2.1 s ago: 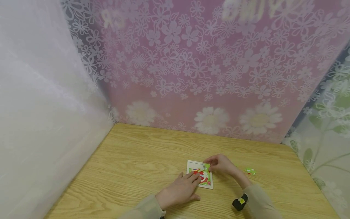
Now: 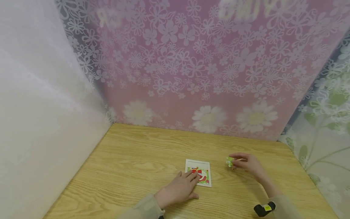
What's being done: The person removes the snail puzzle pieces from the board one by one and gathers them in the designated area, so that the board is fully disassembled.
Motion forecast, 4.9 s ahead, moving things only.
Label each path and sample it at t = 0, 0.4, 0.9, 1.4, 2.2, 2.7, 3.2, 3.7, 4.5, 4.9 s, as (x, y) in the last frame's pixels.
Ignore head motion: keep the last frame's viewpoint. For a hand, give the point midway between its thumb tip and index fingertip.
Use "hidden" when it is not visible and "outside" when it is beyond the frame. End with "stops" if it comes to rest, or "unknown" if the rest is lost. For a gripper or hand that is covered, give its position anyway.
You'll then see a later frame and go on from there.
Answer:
light green corner puzzle piece: (230, 162) (244, 163) (260, 162) (265, 170) stops
right hand: (234, 158) (248, 158) (264, 159) (269, 167) (266, 167) (265, 163) (250, 154) (224, 152) (199, 158) (193, 163)

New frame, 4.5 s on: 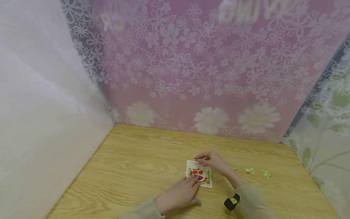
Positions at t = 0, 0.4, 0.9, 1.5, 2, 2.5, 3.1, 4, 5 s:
green and red edge puzzle piece: (193, 172) (193, 172) (193, 172) (192, 171) (192, 171) (192, 171) (193, 170) (191, 165) (204, 164)
right hand: (200, 159) (195, 164) (192, 165) (192, 168) (193, 168) (195, 169) (194, 168) (192, 161) (208, 160)

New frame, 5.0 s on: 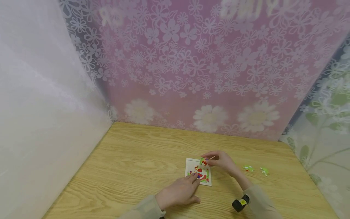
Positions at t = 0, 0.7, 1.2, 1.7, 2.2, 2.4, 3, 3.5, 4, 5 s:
green and red edge puzzle piece: (204, 162) (221, 162) (233, 166) (236, 176) stops
right hand: (207, 158) (223, 158) (236, 163) (238, 173) (237, 175) (237, 175) (237, 172) (235, 158) (219, 155) (201, 163)

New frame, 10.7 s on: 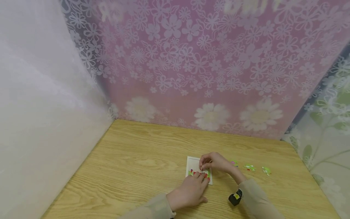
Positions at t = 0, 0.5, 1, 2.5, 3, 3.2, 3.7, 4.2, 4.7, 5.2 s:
red, yellow and purple center puzzle piece: (202, 168) (202, 168) (201, 168) (205, 163) (221, 163) (228, 164) (247, 166) (254, 177) (254, 181) (254, 182)
right hand: (204, 167) (206, 166) (203, 166) (208, 158) (224, 157) (231, 157) (249, 160) (256, 171) (254, 176) (254, 175)

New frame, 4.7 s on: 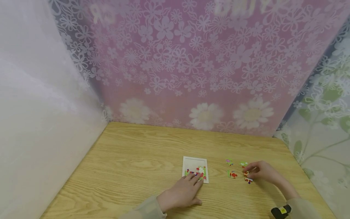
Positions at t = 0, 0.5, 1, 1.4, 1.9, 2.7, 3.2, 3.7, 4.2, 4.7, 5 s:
right hand: (248, 173) (248, 172) (240, 159) (225, 154) (210, 156) (205, 163) (205, 166) stops

